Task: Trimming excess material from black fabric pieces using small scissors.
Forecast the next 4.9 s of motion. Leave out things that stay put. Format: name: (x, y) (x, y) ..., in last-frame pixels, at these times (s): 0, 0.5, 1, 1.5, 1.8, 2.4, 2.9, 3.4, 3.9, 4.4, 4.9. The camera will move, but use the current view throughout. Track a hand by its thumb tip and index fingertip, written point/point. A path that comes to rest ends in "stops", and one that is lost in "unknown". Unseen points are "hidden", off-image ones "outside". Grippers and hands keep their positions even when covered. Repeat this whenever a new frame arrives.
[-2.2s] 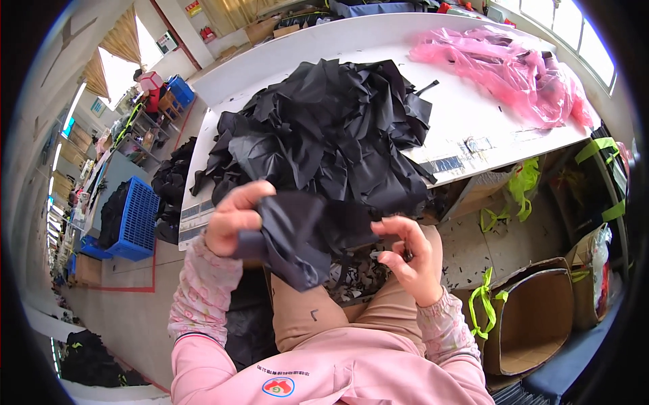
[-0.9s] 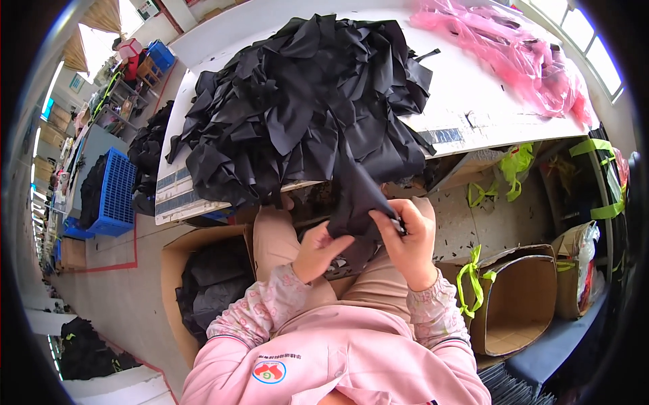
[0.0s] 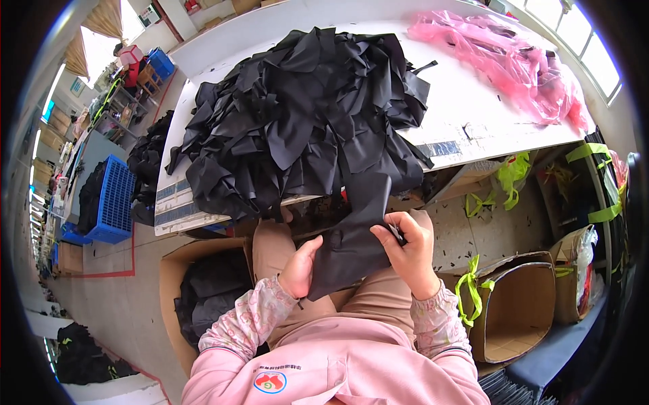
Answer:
black fabric piece: (352, 243) (357, 254) (360, 238) (335, 251) (338, 256) (347, 280) (349, 276) (345, 275) (332, 249) stops
small scissors (thread snips): (396, 234) (398, 239) (421, 226) (363, 254) (368, 258) (369, 260) (369, 254) (368, 241) (342, 262) stops
left hand: (322, 237)/(345, 242) (325, 234)/(349, 242) (325, 248)/(314, 219) (330, 255)/(329, 238) (332, 260)/(332, 239) (331, 256)/(332, 253) (334, 273)/(336, 262) (332, 263)/(333, 259) (322, 252)/(321, 245) (331, 263)/(327, 255) (331, 267)/(330, 260)
right hand: (375, 230)/(389, 223) (379, 236)/(390, 232) (408, 223)/(418, 214) (346, 255)/(355, 239) (348, 259)/(354, 247) (349, 269)/(352, 258) (347, 261)/(354, 258) (349, 247)/(355, 233) (336, 277)/(340, 281) (331, 272)/(344, 270) (338, 270)/(346, 273)

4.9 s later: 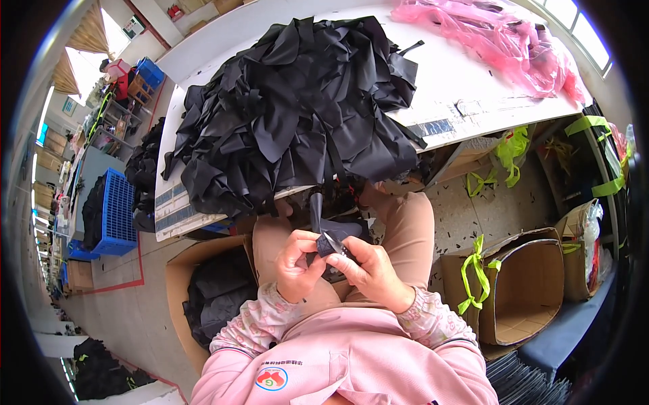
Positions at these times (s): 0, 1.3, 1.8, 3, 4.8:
black fabric piece: (328, 238) (342, 268) (331, 294) (329, 303) (320, 255)
small scissors (thread snips): (339, 248) (354, 260) (355, 273) (349, 280) (350, 236)
left hand: (326, 257)/(324, 249) (327, 274)/(334, 267) (321, 285)/(327, 283) (323, 294)/(328, 293) (305, 256)/(305, 250)
right hand: (332, 259)/(341, 261) (350, 274)/(368, 265) (358, 293)/(365, 270) (352, 293)/(366, 276) (346, 255)/(364, 241)

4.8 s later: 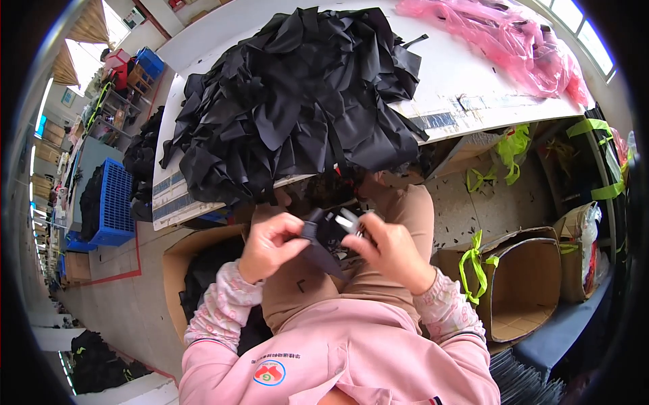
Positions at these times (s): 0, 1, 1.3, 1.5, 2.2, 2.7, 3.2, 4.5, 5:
black fabric piece: (340, 221) (340, 221) (335, 221) (332, 221) (322, 222) (329, 282) (314, 258) (332, 183) (335, 195)
small scissors (thread snips): (351, 225) hidden hidden hidden (318, 233) (333, 224) (361, 205) (411, 195) (349, 246)
left hand: (304, 244)/(305, 238) (288, 268)/(288, 261) (280, 271)/(281, 267) (282, 270)/(282, 266) (292, 250)/(288, 243) (344, 261)/(345, 241) (293, 232)/(289, 203) (278, 208)/(288, 202) (312, 222)/(316, 207)
right hand: (347, 243)/(365, 230) (348, 241)/(352, 240) (335, 242)/(340, 242) (332, 240)/(336, 240) (320, 239)/(320, 240) (317, 316)/(298, 315) (345, 205)/(337, 206) (379, 191)/(383, 183) (322, 237)/(331, 209)

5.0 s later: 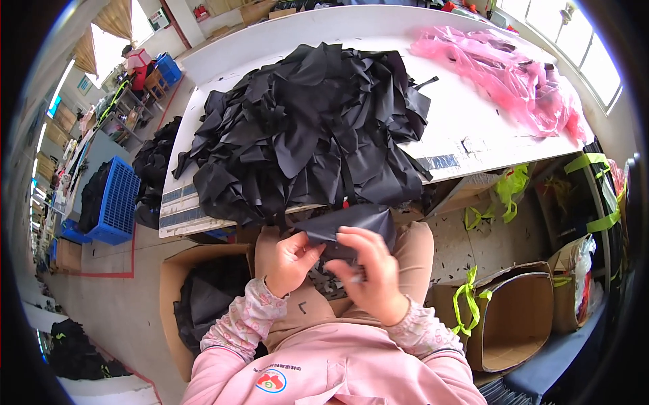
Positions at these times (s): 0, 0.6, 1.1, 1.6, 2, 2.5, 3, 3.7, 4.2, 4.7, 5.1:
black fabric piece: (343, 227) (329, 264) (335, 273) (344, 273) (336, 277) (331, 265) (325, 261) (319, 251) (321, 254) (323, 257) (333, 276)
small scissors (thread snips): (358, 273) (364, 254) (365, 253) (367, 250) (369, 237) (363, 237) (346, 262) (333, 261) (334, 262) (338, 263) (345, 264)
left hand: (322, 250)/(326, 236) (330, 262)/(332, 241) (325, 249)/(330, 244) (336, 267)/(340, 251) (332, 268)/(334, 261) (325, 258)/(325, 251) (317, 255)/(315, 247) (319, 260)/(319, 252) (326, 266)/(324, 259) (327, 271)/(325, 263) (326, 271)/(328, 264)
right hand: (333, 264)/(344, 239) (347, 250)/(350, 242) (344, 255)/(349, 248) (346, 249)/(353, 246) (345, 252)/(344, 243) (353, 250)/(360, 233) (342, 271)/(342, 251) (326, 274)/(333, 280) (325, 273)/(339, 271) (328, 274)/(342, 271) (336, 276)/(349, 275)

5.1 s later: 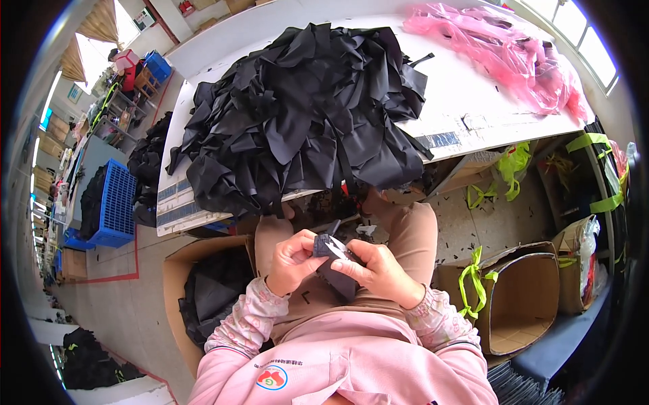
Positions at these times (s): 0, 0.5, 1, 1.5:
black fabric piece: (334, 264) (339, 276) (340, 281) (335, 288)
small scissors (thread snips): (345, 252) (350, 262) (352, 266) (353, 276)
left hand: (326, 260)/(327, 253) (325, 274)/(328, 267) (327, 282)/(330, 277) (317, 288)/(322, 286)
right hand: (336, 265)/(350, 263) (345, 277)/(365, 266) (346, 280)/(367, 271) (352, 293)/(367, 279)

